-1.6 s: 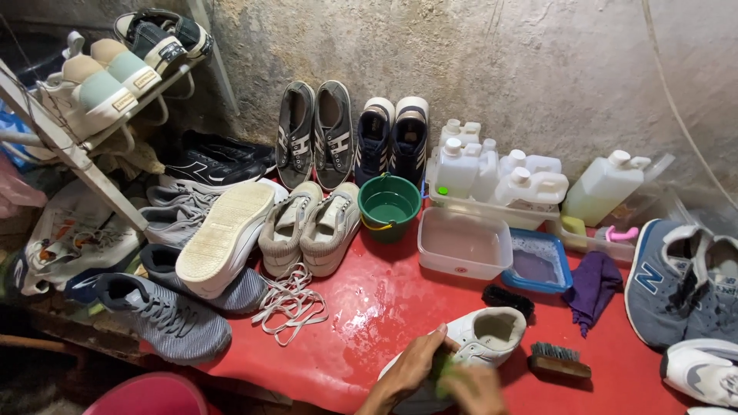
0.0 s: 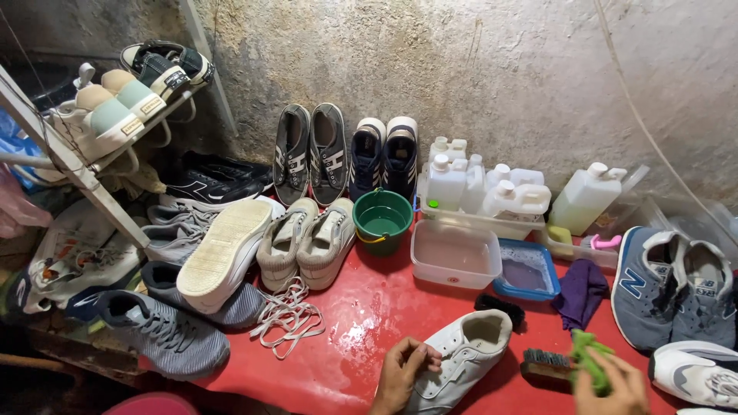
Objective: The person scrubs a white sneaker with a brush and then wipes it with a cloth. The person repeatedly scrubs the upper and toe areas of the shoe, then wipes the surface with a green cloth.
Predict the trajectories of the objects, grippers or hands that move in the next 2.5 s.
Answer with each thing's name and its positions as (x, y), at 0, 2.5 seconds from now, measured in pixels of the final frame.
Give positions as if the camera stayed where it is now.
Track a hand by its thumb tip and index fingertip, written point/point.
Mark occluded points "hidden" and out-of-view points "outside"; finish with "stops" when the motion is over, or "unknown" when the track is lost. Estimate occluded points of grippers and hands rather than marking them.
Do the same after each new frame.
green cloth: (590, 359) (602, 389)
left hand: (426, 346)/(430, 356) (447, 405)/(426, 364)
right hand: (588, 368)/(593, 348) (460, 346)/(462, 333)

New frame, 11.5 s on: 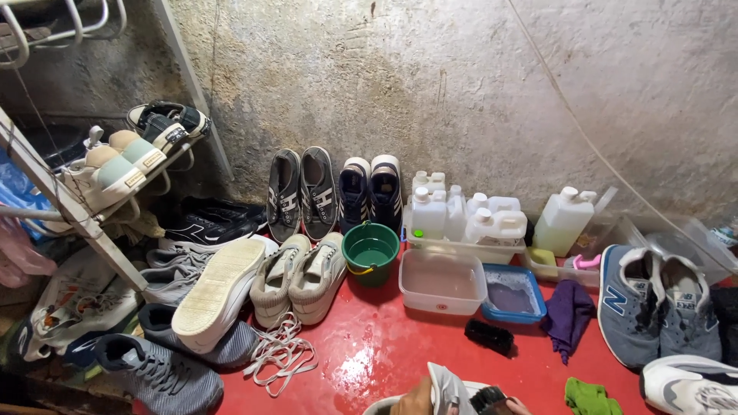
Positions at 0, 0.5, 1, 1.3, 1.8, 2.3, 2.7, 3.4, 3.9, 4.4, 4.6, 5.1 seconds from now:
white unlaced sneaker: (444, 401) (442, 412) outside outside outside outside outside outside stops
wooden scrub brush: hidden (489, 412) (482, 393) (471, 402) (461, 404) (461, 402) (467, 411) outside outside outside outside outside
left hand: (455, 406)/(432, 377) (462, 395)/(462, 367) (434, 381)/(443, 356) (420, 372)/(441, 359) (419, 374)/(440, 361) (418, 377)/(439, 364) (416, 372)/(440, 363) (415, 373)/(448, 369) (416, 375)/(446, 371) (413, 373)/(442, 369) stops

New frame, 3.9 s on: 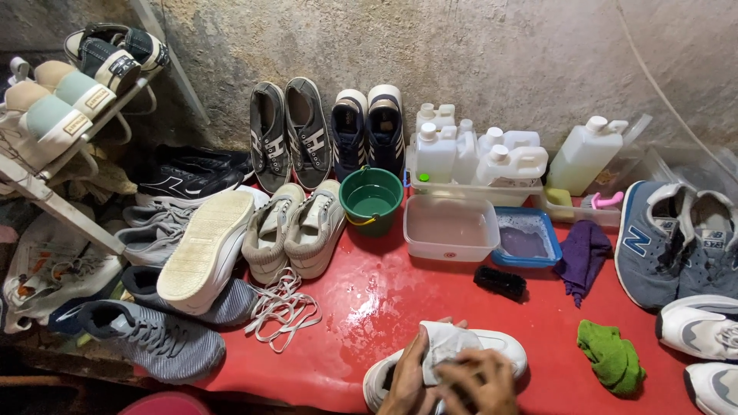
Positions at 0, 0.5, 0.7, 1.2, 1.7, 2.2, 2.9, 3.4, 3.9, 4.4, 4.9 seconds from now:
wooden scrub brush: (462, 384) (467, 387) (459, 386) (447, 374) (445, 357) (454, 349) (454, 370) (456, 374) (447, 373) (445, 366) (441, 371)
left hand: (422, 327)/(454, 321) (420, 326)/(449, 319) (420, 325)/(445, 316) (419, 327)/(445, 314) (421, 326)/(440, 307) (426, 326)/(449, 317) (418, 324)/(433, 306) (423, 324)/(439, 307) (425, 328)/(439, 309) (424, 328)/(435, 307) (420, 326)/(433, 302)
right hand: (445, 380)/(446, 364) (450, 379)/(451, 364) (443, 382)/(444, 367) (433, 377)/(435, 357) (428, 355)/(429, 337) (434, 344)/(433, 329) (429, 372)/(432, 356) (433, 376)/(434, 360) (430, 386)/(427, 365) stops

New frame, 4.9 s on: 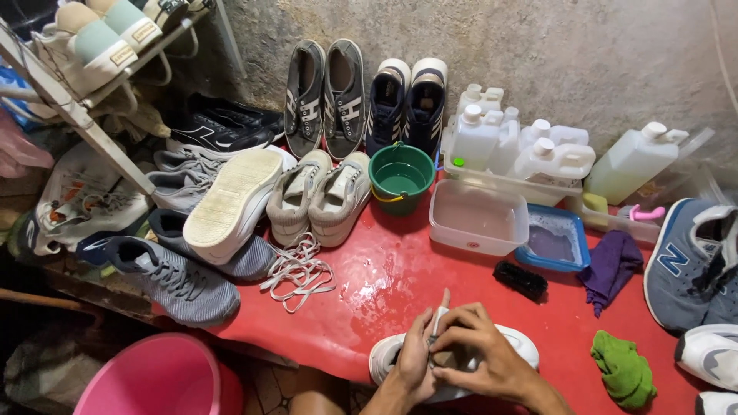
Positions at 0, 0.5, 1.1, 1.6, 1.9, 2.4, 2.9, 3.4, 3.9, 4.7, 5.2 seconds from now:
wooden scrub brush: (453, 356) (454, 341) (466, 321) (475, 345) (500, 351) (499, 355) (487, 350) (478, 347) (474, 339) (473, 347) (472, 355)
left hand: (435, 309)/(450, 288) (426, 307)/(450, 290) (423, 305)/(454, 290) (432, 307)/(461, 302) (444, 312)/(464, 302) (440, 311)/(472, 315) (438, 310)/(461, 310) (435, 313)/(440, 313) (437, 316)/(443, 316) (436, 311)/(442, 319) (432, 308)/(468, 313)
right hand: (435, 366)/(436, 346) (436, 347)/(435, 334) (439, 331)/(445, 317) (447, 349)/(454, 337) (475, 338)/(485, 331) (467, 347)/(480, 335) (459, 346)/(468, 332) (451, 340)/(459, 327) (446, 337)/(456, 319) (440, 352)/(449, 336) (440, 361)/(449, 344)

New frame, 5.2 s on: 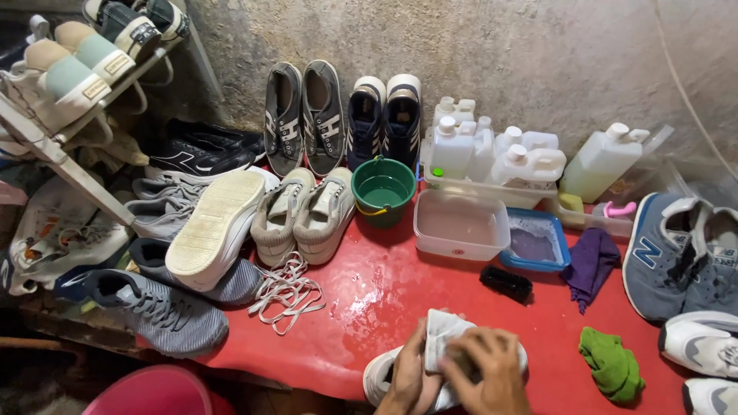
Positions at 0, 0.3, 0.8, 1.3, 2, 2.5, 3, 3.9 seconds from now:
wooden scrub brush: (465, 362) (451, 379) (453, 366) (452, 362) (462, 358) (460, 366) (474, 380) (477, 378)
right hand: (434, 371)/(441, 353) (430, 379)/(435, 359) (432, 368)/(436, 349) (430, 364)/(433, 346) (435, 361)/(440, 344) (433, 366)/(440, 352) (447, 369)/(456, 360) (452, 363)/(462, 351)

